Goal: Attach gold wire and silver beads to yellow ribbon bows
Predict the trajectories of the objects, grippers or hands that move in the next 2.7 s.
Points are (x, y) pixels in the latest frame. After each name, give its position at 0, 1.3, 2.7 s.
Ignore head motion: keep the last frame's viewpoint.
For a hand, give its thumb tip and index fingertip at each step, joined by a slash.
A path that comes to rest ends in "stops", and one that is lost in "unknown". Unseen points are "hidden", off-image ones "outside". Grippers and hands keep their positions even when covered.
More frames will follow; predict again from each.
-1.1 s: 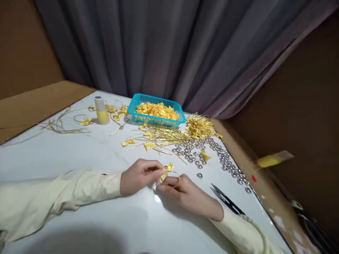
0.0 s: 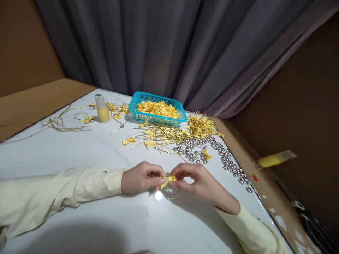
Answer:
yellow ribbon bow with gold wire loop and silver bead: (168, 181) (167, 183) (165, 170)
left hand: (168, 181)/(165, 186) (168, 183)/(164, 187) (163, 171)/(162, 178)
right hand: (172, 183)/(170, 181) (171, 186)/(167, 186) (161, 185)/(169, 188)

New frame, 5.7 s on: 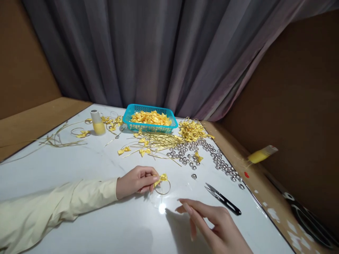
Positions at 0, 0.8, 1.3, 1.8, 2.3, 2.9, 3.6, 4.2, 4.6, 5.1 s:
yellow ribbon bow with gold wire loop and silver bead: (160, 180) (163, 187) (164, 186) (164, 184) (163, 185) (162, 184) stops
sewing needle with yellow thread: hidden (172, 198) (169, 196) (168, 193) stops
left hand: (163, 177)/(156, 184) (165, 185)/(158, 192) (165, 183)/(159, 190) (163, 183)/(158, 189) (161, 183)/(157, 189) (160, 184)/(155, 190) (158, 184)/(155, 190) (158, 185)/(155, 190) stops
right hand: (187, 205)/(176, 214) (176, 198)/(178, 219) (170, 196)/(176, 223) (170, 194)/(175, 220) (170, 194)/(177, 221) (170, 194)/(176, 216) (177, 205)/(176, 214) (176, 204)/(177, 211) (179, 209)/(178, 213) (173, 196)/(182, 213)

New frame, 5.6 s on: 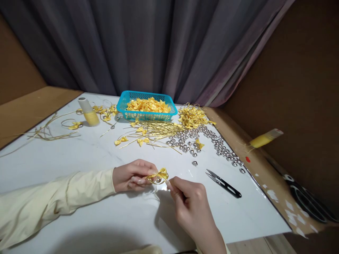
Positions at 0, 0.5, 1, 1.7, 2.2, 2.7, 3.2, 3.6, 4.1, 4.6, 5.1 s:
yellow ribbon bow with gold wire loop and silver bead: (160, 175) (160, 184) (159, 177) (158, 175) (157, 172) (157, 172) (157, 173) (157, 174) (157, 175) (158, 179) (157, 181)
right hand: (176, 188)/(183, 201) (183, 205)/(183, 205) (183, 204)/(183, 207) (174, 191)/(170, 202) (170, 187)/(166, 200) (171, 187)/(167, 201) (175, 193)/(172, 201) (175, 193)/(173, 201) (170, 186)/(169, 200) (180, 201)/(178, 204) (181, 206)/(178, 205)

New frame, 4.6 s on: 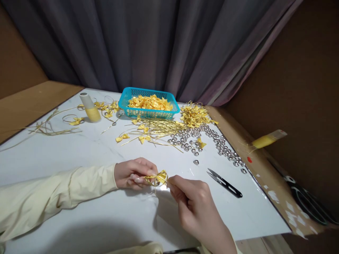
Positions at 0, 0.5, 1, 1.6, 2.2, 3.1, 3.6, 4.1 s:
yellow ribbon bow with gold wire loop and silver bead: (159, 177) (159, 178) (159, 181) (160, 173) (158, 180) (159, 186) stops
sewing needle with yellow thread: (166, 181) (166, 181) (164, 180) (163, 178) (172, 167) (189, 147) (229, 140) (286, 130)
left hand: (153, 174)/(151, 179) (155, 176)/(150, 180) (157, 180)/(154, 185) (160, 171)/(155, 176) (163, 180)/(155, 183) (163, 187)/(155, 189) stops
right hand: (182, 199)/(180, 202) (182, 204)/(181, 204) (174, 200)/(173, 202) (175, 190)/(169, 199) (162, 176)/(166, 181) (189, 142)/(200, 161) unknown

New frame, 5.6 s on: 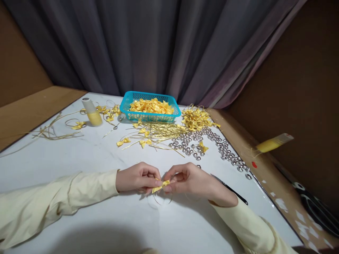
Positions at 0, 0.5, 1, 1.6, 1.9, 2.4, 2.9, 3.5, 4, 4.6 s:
yellow ribbon bow with gold wire loop and silver bead: (161, 186) (163, 184) (163, 184) (164, 181) (165, 182) (164, 181) (165, 178) stops
left hand: (166, 184)/(157, 189) (166, 179)/(158, 188) (167, 182)/(160, 188) (167, 180)/(160, 189) (167, 182)/(160, 189) (166, 180)/(159, 187) (168, 178)/(161, 187) (167, 178)/(161, 187) (166, 177)/(160, 186) (163, 178)/(161, 185)
right hand: (162, 189)/(164, 184) (163, 186)/(166, 183) (164, 182)/(165, 182) (166, 181)/(167, 179) (166, 181)/(166, 180) (203, 173)/(199, 153) (167, 189)/(163, 201) stops

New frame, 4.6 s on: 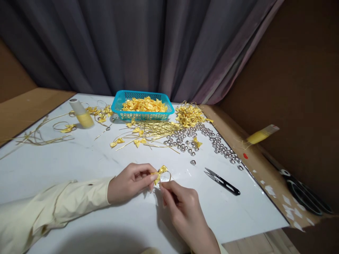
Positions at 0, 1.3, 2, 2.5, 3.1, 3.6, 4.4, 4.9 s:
right hand: (165, 188)/(159, 199) (170, 195)/(158, 187) (169, 193)/(158, 192) (170, 194)/(158, 189) (172, 196)/(158, 193) (172, 196)/(157, 192) (170, 198)/(158, 184) (168, 194)/(156, 190)

